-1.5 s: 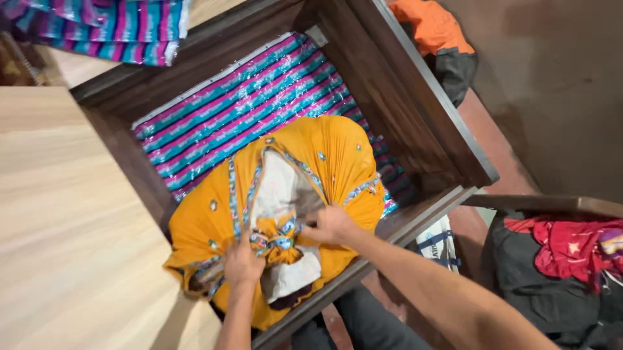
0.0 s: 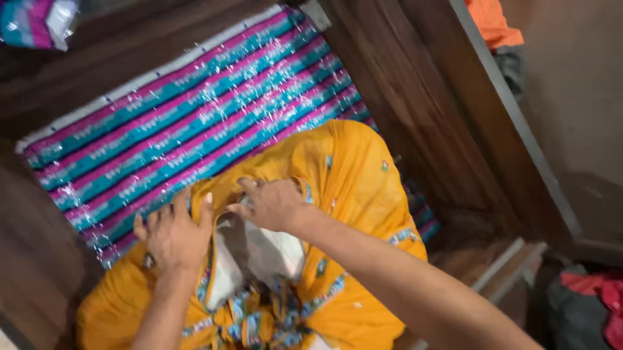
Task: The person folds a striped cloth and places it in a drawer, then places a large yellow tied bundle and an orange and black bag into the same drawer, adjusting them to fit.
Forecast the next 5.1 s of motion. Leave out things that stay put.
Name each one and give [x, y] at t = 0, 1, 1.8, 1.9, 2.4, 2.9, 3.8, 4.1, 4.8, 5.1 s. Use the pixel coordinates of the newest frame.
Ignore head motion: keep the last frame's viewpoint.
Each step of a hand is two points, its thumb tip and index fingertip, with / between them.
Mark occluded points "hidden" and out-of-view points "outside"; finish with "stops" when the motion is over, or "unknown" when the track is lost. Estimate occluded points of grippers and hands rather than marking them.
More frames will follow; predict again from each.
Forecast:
yellow tied cloth bundle: [268, 267] [257, 267] [252, 279] [253, 274] [244, 239] stops
left hand: [207, 201]/[186, 189] [231, 207]/[215, 193] [233, 259]/[218, 235] [231, 259]/[217, 235] outside unknown
right hand: [234, 214]/[241, 182] [246, 203]/[247, 180] [240, 260]/[237, 230] [242, 265]/[237, 235] outside unknown

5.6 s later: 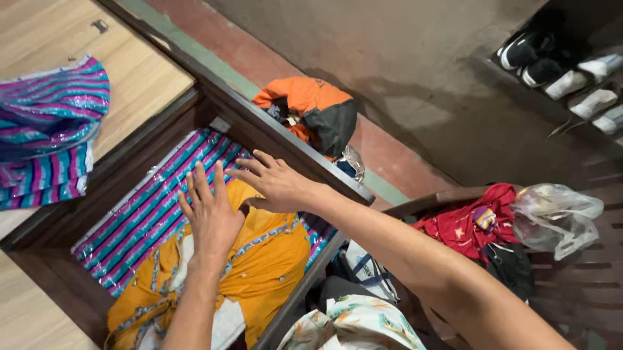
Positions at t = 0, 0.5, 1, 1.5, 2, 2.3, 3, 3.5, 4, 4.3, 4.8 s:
left hand: [244, 205]/[216, 165] [247, 180]/[229, 140] [279, 137]/[268, 106] [293, 117]/[293, 104] [294, 112]/[297, 105] [298, 108]/[296, 102] [305, 111]/[300, 107] [302, 112]/[299, 111] stops
right hand: [248, 207]/[229, 170] [254, 175]/[238, 143] [281, 132]/[272, 109] [294, 128]/[298, 111] [304, 123]/[306, 120] [313, 131]/[317, 129] [309, 153]/[322, 146] [309, 155]/[318, 154] [316, 120]/[312, 112] [319, 129]/[323, 123] [295, 142]/[306, 140]

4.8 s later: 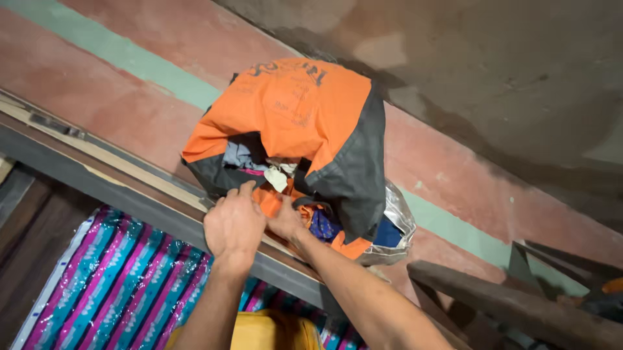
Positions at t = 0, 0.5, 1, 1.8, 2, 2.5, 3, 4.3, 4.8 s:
orange and black bag: [292, 151] [289, 148] [297, 146] [294, 138] [302, 158] [303, 187] [310, 181] [302, 178] [297, 186]
left hand: [251, 201]/[251, 184] [258, 212]/[248, 171] [257, 205]/[257, 204] [253, 189]/[251, 188] [248, 194]/[246, 196] [310, 213]/[301, 218] [299, 222]/[291, 225] [291, 233]/[286, 225] [291, 228]/[287, 223]
right hand: [258, 222]/[280, 199] [269, 203]/[272, 207] [265, 214]/[270, 207] [400, 103]/[395, 103] [427, 99]/[415, 103] [341, 202]/[341, 188] [347, 205]/[344, 186] [354, 231]/[354, 187] [373, 204]/[337, 178]

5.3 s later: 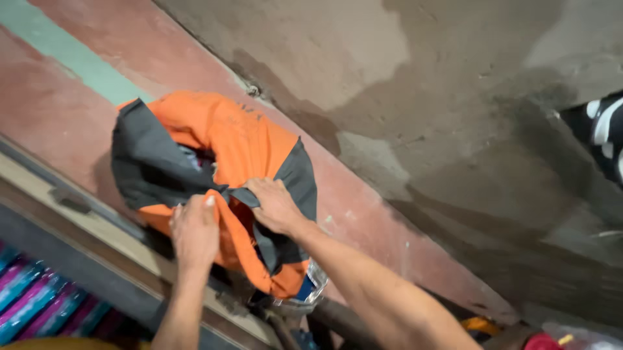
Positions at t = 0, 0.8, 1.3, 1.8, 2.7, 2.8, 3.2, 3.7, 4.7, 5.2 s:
orange and black bag: [219, 185] [205, 212] hidden hidden hidden hidden hidden outside hidden hidden
left hand: [211, 199]/[205, 204] [118, 212]/[141, 202] unknown
right hand: [257, 209]/[246, 192] [254, 81]/[258, 96] unknown

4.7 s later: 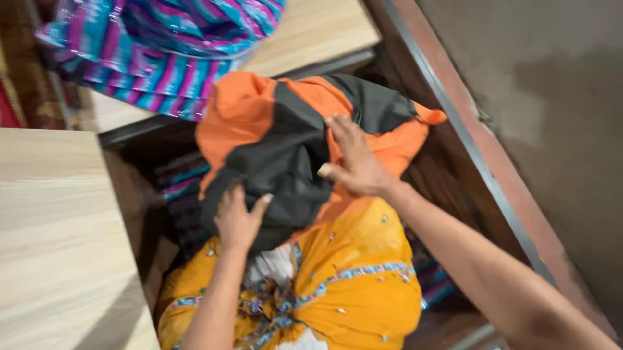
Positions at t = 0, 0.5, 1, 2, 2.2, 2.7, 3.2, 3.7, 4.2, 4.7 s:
orange and black bag: [302, 156] [309, 147] [303, 165] [242, 183] [244, 183] [238, 196] [232, 193] [232, 162] [264, 197] [260, 180]
left hand: [268, 198]/[239, 177] [244, 185]/[222, 172] [191, 183]/[213, 186] [239, 193]/[200, 166] [246, 198]/[192, 168] [229, 203]/[180, 175] [196, 191]/[170, 180] [227, 169]/[180, 179] [286, 225]/[263, 208] [175, 165]/[145, 155]
right hand: [325, 173]/[334, 123] [306, 135]/[321, 131] [322, 122]/[330, 135] [313, 125]/[310, 128] [321, 131]/[317, 133] [289, 148]/[308, 137] [295, 112]/[285, 127] [320, 116]/[328, 119] [339, 157]/[348, 134] [246, 113]/[266, 77]

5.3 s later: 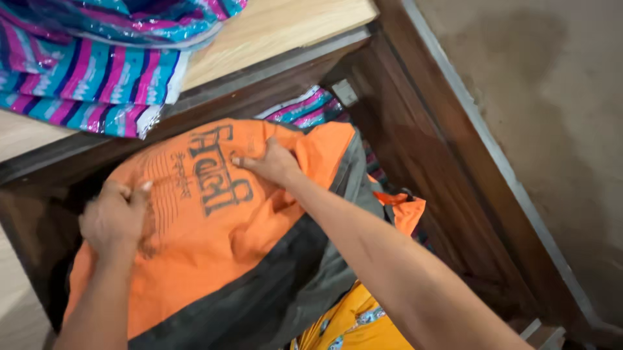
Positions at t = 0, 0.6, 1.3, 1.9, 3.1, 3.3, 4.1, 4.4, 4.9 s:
yellow tied cloth bundle: [350, 326] [350, 326] [350, 326] [350, 326] outside outside outside outside outside
orange and black bag: [229, 238] [230, 232] [225, 242] [248, 229] [229, 261] stops
left hand: [145, 189]/[121, 199] [164, 178]/[161, 179] [93, 231]/[96, 236] [171, 206]/[141, 195] outside outside outside outside outside
right hand: [235, 164]/[268, 145] [233, 179]/[246, 159] [201, 181]/[213, 133] [251, 168]/[251, 137] outside outside outside outside outside

